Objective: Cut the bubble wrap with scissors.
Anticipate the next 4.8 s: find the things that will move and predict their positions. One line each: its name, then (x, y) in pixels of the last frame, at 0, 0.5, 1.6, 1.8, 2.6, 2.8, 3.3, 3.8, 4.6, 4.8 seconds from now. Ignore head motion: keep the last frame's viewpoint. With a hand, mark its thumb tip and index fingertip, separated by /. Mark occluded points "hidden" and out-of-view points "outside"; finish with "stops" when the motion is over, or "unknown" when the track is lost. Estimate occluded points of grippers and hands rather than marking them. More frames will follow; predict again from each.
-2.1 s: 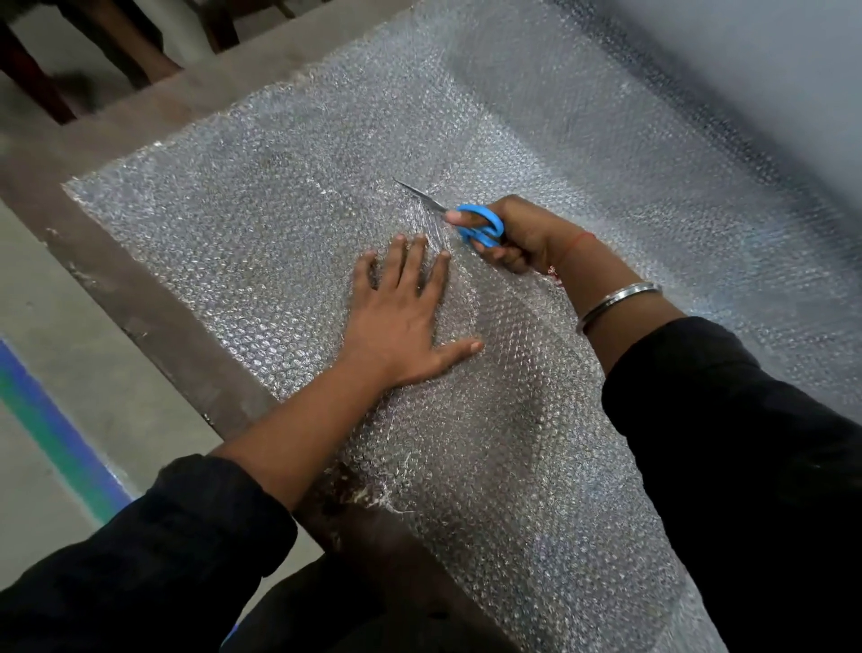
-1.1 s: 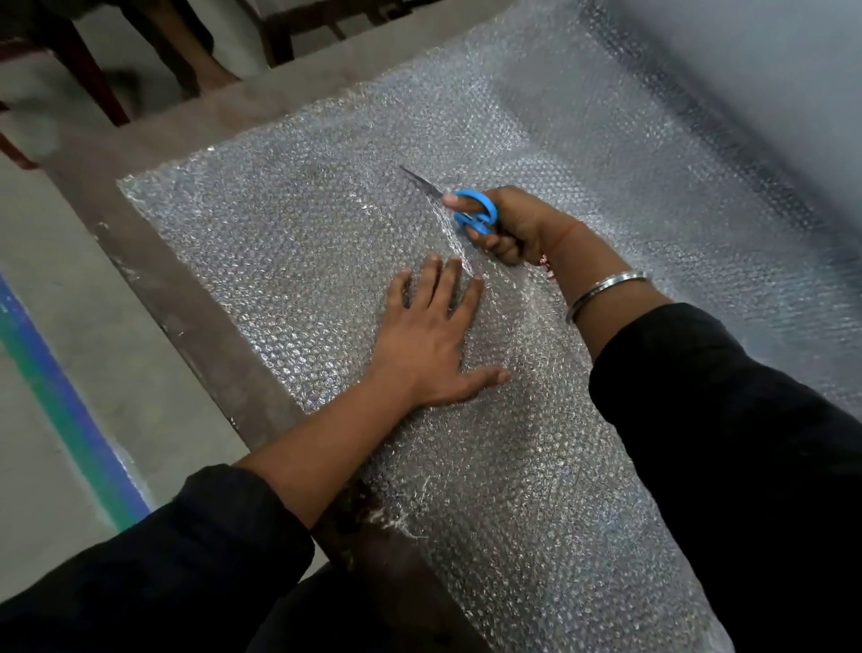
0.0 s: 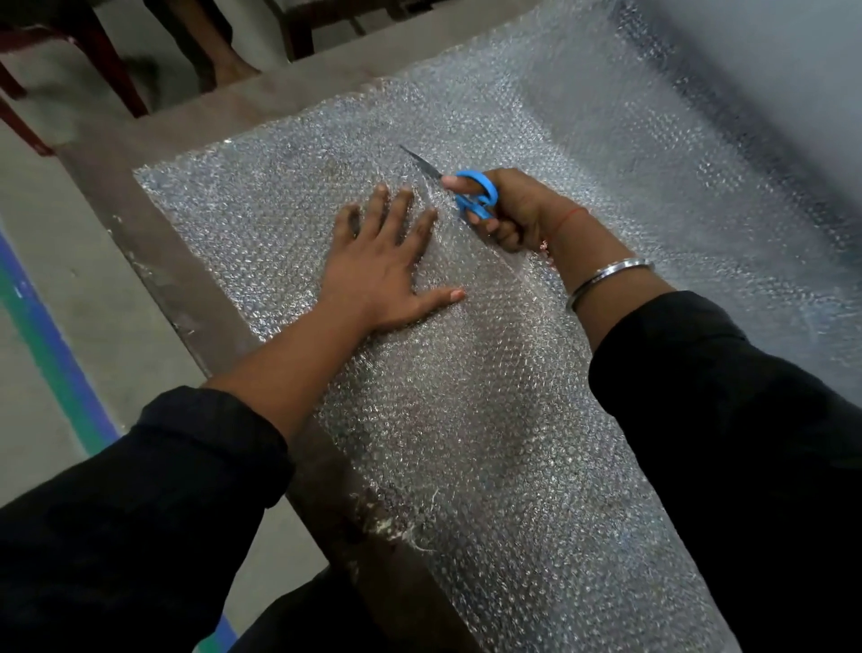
blue-handled scissors: (457, 189) (436, 165) (389, 113) (378, 106) (590, 166) (847, 427) outside outside outside outside
long bubble wrap strip: (431, 407) (431, 407) (431, 407) (431, 407) (431, 407) (431, 407) (431, 407) (514, 474) outside outside
left hand: (463, 285)/(430, 200) (462, 287)/(429, 200) (461, 288)/(427, 200) (460, 288)/(426, 202) (412, 251)/(360, 177) (412, 251)/(357, 173) (581, 519)/(561, 408) (590, 648)/(600, 529) outside/(598, 559) outside/(609, 620)
right hand: (442, 182)/(478, 217) (419, 157)/(457, 195) (376, 107)/(412, 149) (368, 97)/(400, 141) (569, 154)/(569, 203) outside/(777, 443) outside outside outside outside

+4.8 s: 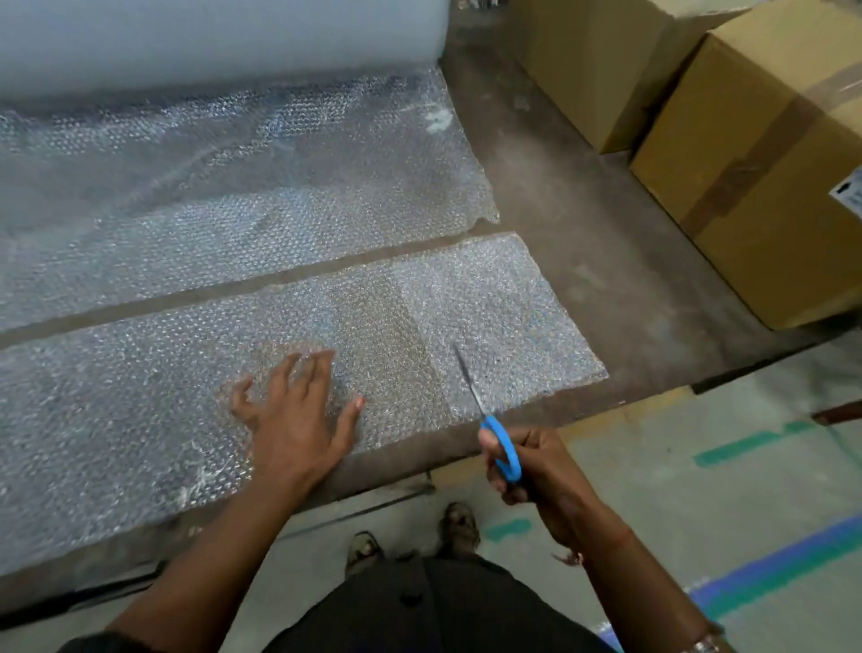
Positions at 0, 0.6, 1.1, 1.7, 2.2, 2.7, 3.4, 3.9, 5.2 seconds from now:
blue-handled scissors: (489, 421) (481, 495) (486, 488) (478, 471) (473, 465) (476, 469) (468, 447) (460, 421) (446, 390)
left hand: (354, 397)/(325, 356) (432, 435)/(427, 427) (433, 422)/(430, 418) (428, 409)/(412, 389) (432, 409)/(394, 360) (435, 413)/(395, 359) (436, 416)/(396, 359) (435, 419)/(394, 359) (451, 409)/(394, 349)
right hand: (478, 440)/(489, 466) (467, 498)/(488, 549) (480, 487)/(487, 537) (471, 472)/(475, 514) (462, 469)/(475, 508) (467, 475)/(486, 511) (462, 455)/(482, 487) (451, 424)/(468, 459) (438, 392)/(455, 422)

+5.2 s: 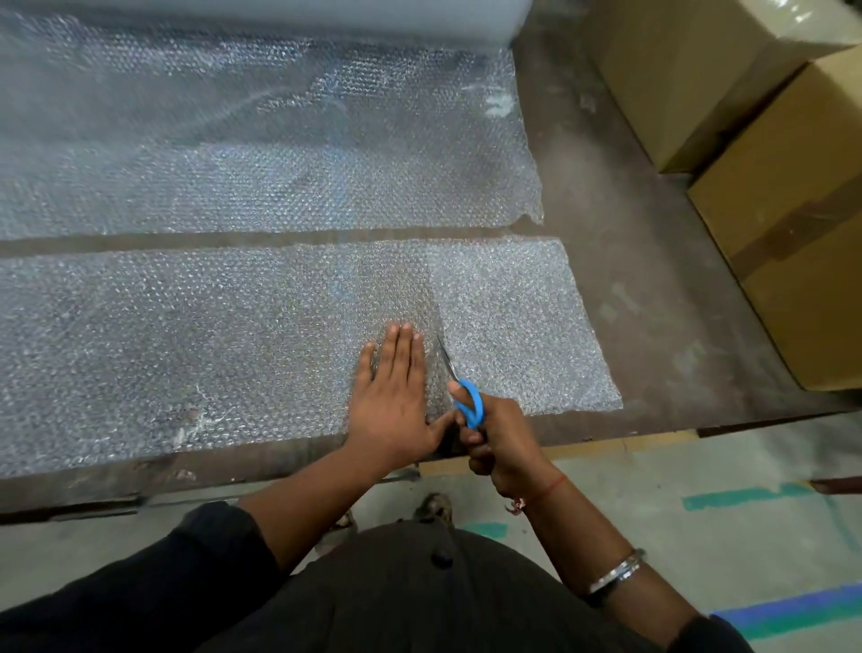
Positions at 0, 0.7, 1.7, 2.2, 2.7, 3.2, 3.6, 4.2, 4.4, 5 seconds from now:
blue-handled scissors: (459, 385) (453, 368) (441, 328) (439, 320) (436, 305) (433, 281) (432, 274) (435, 271) (428, 260) (450, 255)
right hand: (450, 385)/(462, 420) (442, 368)/(454, 401) (432, 328)/(441, 364) (429, 318)/(438, 353) (422, 306)/(434, 335) (422, 279)/(435, 313) (419, 279)/(433, 304) (424, 271)/(437, 303) (416, 257)/(429, 289) (437, 252)/(446, 278)

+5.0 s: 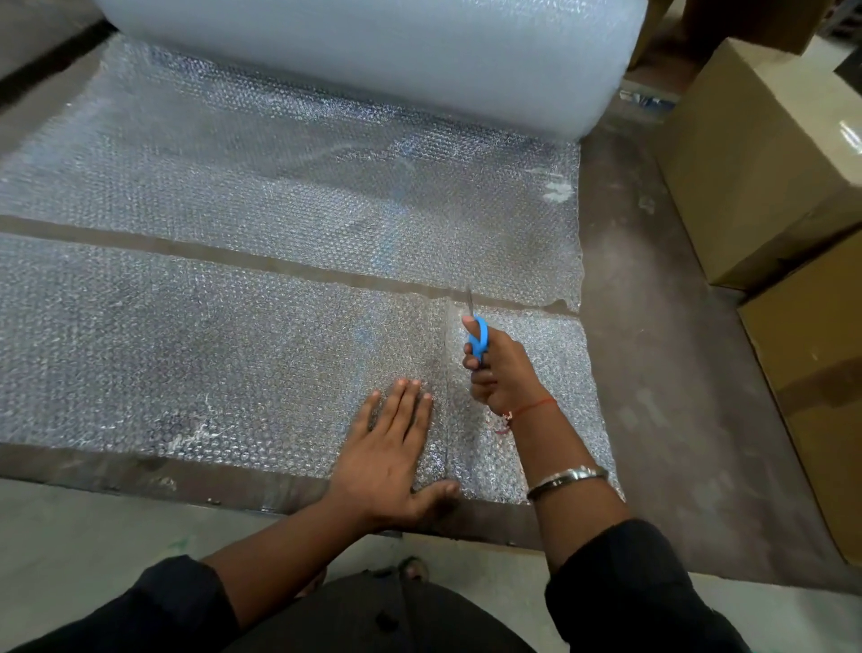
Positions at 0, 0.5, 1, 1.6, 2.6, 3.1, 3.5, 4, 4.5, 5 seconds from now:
blue-handled scissors: (475, 327) (521, 380) (624, 395) (652, 438) (652, 472) (557, 414) (453, 382) (458, 379) (469, 399) (321, 409)
stack of bubble wrap squares: (531, 400) (540, 413) (548, 423) (562, 430) (570, 464) (450, 403) (358, 383) (360, 382) (366, 383) (353, 380)
left hand: (456, 478)/(424, 395) (464, 457)/(441, 388) (498, 445)/(468, 372) (522, 434)/(468, 377) (529, 483)/(535, 398) (403, 414)/(406, 320) (315, 416)/(313, 323) (317, 405)/(286, 322) (267, 430)/(258, 361) (221, 461)/(237, 400)
right hand: (464, 321)/(468, 349) (509, 398)/(513, 392) (604, 408)/(601, 426) (615, 453)/(625, 478) (623, 488)/(625, 493) (526, 427)/(532, 424) (442, 404)/(447, 396) (439, 402)/(451, 401) (453, 418)/(460, 433) (314, 429)/(322, 419)

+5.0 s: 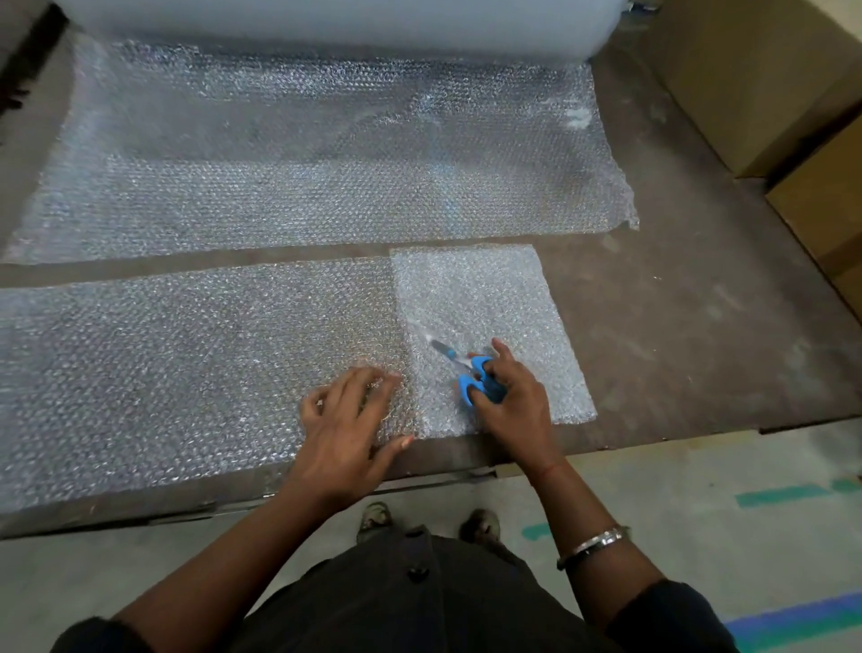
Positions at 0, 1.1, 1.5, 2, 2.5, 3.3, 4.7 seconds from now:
blue-handled scissors: (470, 369) (440, 524) (424, 487) (430, 481) (434, 479) (420, 437) (404, 368)
left hand: (406, 436)/(392, 381) (388, 427)/(387, 424) (382, 415)/(374, 394) (393, 420)/(374, 387) (397, 429)/(383, 399) (390, 423)/(383, 412) (386, 424)/(382, 410)
right hand: (466, 389)/(477, 377) (423, 523)/(433, 570) (411, 485)/(420, 529) (414, 482)/(429, 522) (417, 482)/(438, 525) (409, 432)/(420, 479) (391, 366)/(402, 403)

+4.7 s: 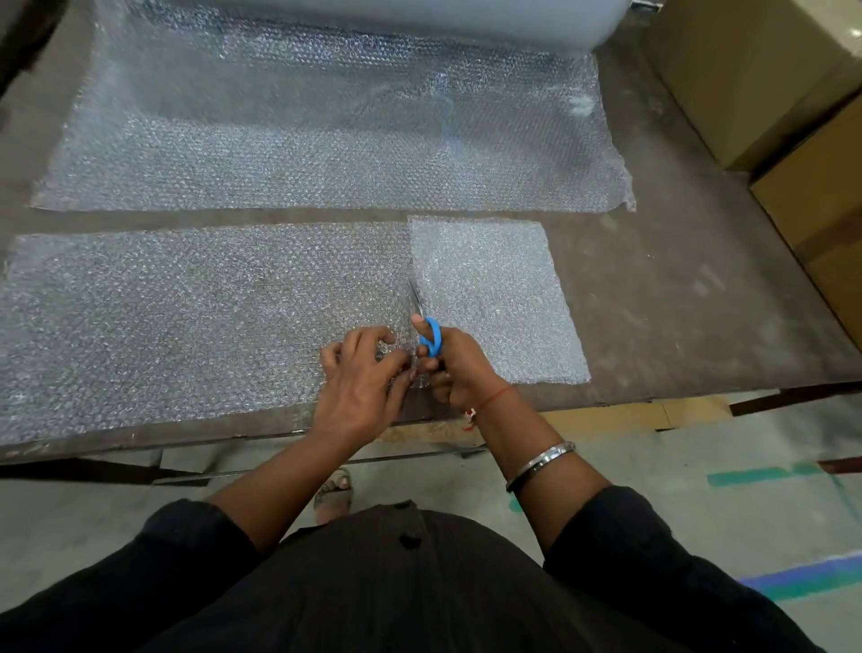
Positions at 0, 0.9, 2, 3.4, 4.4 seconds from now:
blue-handled scissors: (424, 320) (423, 291) (413, 265) (420, 225) (565, 275)
stack of bubble wrap squares: (492, 300) (492, 300) (492, 300) (492, 300) (507, 310)
left hand: (405, 373)/(401, 361) (408, 334)/(377, 288) (418, 332)/(374, 275) (420, 326)/(376, 273) (421, 330)/(399, 277)
right hand: (412, 318)/(422, 351) (415, 289)/(424, 320) (401, 263)/(405, 282) (413, 218)/(420, 254) (546, 281)/(557, 303)

